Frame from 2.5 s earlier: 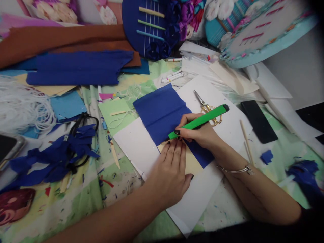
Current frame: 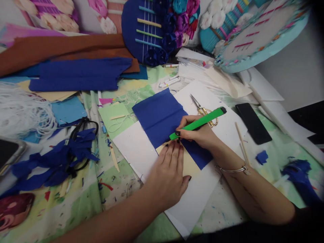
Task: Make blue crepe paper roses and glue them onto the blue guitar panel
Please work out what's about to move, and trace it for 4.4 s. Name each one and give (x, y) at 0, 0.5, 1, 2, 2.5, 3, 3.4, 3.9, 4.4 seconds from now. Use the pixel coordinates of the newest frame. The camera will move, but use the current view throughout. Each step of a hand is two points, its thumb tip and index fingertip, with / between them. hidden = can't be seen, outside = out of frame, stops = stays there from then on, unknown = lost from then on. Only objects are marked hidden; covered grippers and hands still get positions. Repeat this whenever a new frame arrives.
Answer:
green utility knife: (198, 124) (199, 123) (201, 122) (204, 119) (205, 119) (206, 118) (208, 118) (210, 117) (211, 116)
right hand: (176, 133)/(181, 132) (177, 132)/(182, 132) (179, 130)/(183, 130) (182, 127)/(186, 128) (183, 128)/(187, 128) (185, 126)/(188, 128) (187, 126)/(191, 127) (188, 125)/(193, 127) (189, 123)/(194, 126)

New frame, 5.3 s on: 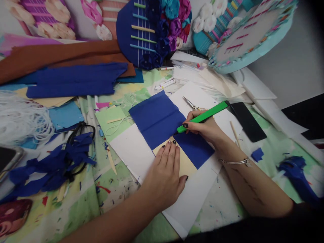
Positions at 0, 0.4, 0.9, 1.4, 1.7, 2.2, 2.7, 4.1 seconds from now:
green utility knife: (203, 117) (203, 117) (204, 116) (205, 116) (204, 116) (204, 115) (204, 115) (221, 113)
beige paper square: (180, 164) (180, 164) (180, 164) (180, 164) (180, 164) (180, 164) (180, 164) (134, 165)
right hand: (183, 124)/(186, 127) (183, 125)/(186, 127) (184, 125)/(186, 126) (185, 125)/(187, 125) (184, 124)/(188, 125) (185, 124)/(188, 125) (187, 125)/(190, 126) (169, 195)/(173, 171)

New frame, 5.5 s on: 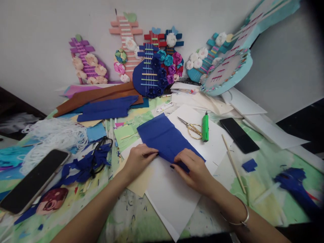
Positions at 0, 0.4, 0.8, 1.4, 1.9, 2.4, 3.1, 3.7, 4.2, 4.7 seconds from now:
blue crepe paper sheet: (167, 140) (167, 141) (167, 142) (167, 145) (167, 146) (167, 148) (167, 146) (166, 145) (167, 145) (164, 140)
left hand: (156, 153)/(159, 152) (156, 157)/(160, 156) (155, 157)/(161, 155) (155, 157)/(162, 155) (153, 155)/(165, 148) (154, 153)/(165, 152) (151, 155)/(164, 151) (155, 155)/(164, 149) (154, 158)/(164, 146) (158, 142)/(156, 129)
right hand: (175, 164)/(176, 165) (182, 177)/(184, 177) (181, 178)/(184, 178) (187, 177)/(188, 178) (189, 176)/(193, 177) (190, 175)/(194, 178) (189, 172)/(190, 173) (189, 161)/(185, 164) (191, 165)/(187, 166) (185, 143)/(183, 135)

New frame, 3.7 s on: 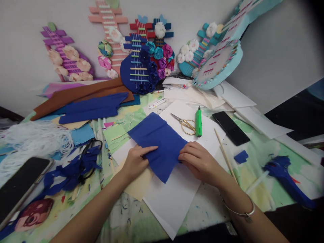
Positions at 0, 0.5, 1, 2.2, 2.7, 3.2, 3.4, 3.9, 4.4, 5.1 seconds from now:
blue crepe paper sheet: (160, 143) (161, 143) (157, 138) (149, 129) (152, 127) (150, 130) (154, 134) (155, 135) (142, 123) (147, 128)
gold scissors: (184, 123) (184, 123) (184, 123) (182, 122) (183, 125) (189, 123) (190, 126) (194, 126) (179, 154) (171, 157)
left hand: (148, 154)/(158, 148) (148, 157)/(157, 144) (150, 141)/(148, 127) (144, 134)/(139, 121) (142, 134)/(140, 128) (143, 135)/(138, 125) (149, 139)/(145, 128) (150, 141)/(146, 127) (134, 132)/(124, 115) (142, 138)/(133, 118)
right hand: (183, 158)/(179, 161) (185, 162)/(181, 163) (178, 140)/(176, 132) (186, 125)/(185, 125) (186, 131)/(187, 126) (186, 116)/(183, 122) (176, 128)/(185, 126) (178, 128)/(188, 125) (166, 157)/(166, 156) (157, 162)/(157, 164)

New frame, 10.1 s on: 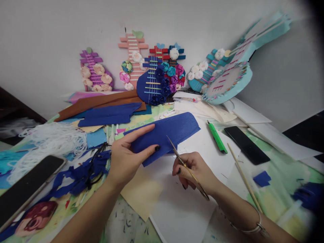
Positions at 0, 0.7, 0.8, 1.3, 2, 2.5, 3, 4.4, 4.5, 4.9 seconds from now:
blue crepe paper sheet: (163, 136) (162, 135) (162, 135) (162, 135) (162, 135) (165, 139) (167, 142) (166, 141) (167, 141) (165, 139)
left hand: (157, 144)/(151, 126) (156, 144)/(151, 125) (156, 144)/(151, 125) (157, 144)/(151, 125) (157, 144)/(152, 125) (162, 148)/(159, 130) (164, 150)/(161, 131) (164, 150)/(161, 131) (164, 150)/(161, 130) (165, 151)/(158, 126)
right hand: (170, 169)/(175, 176) (171, 170)/(174, 176) (171, 170)/(174, 176) (170, 170)/(174, 176) (169, 170)/(177, 178) (172, 166)/(177, 178) (170, 167)/(177, 175) (169, 168)/(176, 175) (169, 168)/(176, 175) (174, 163)/(178, 178)

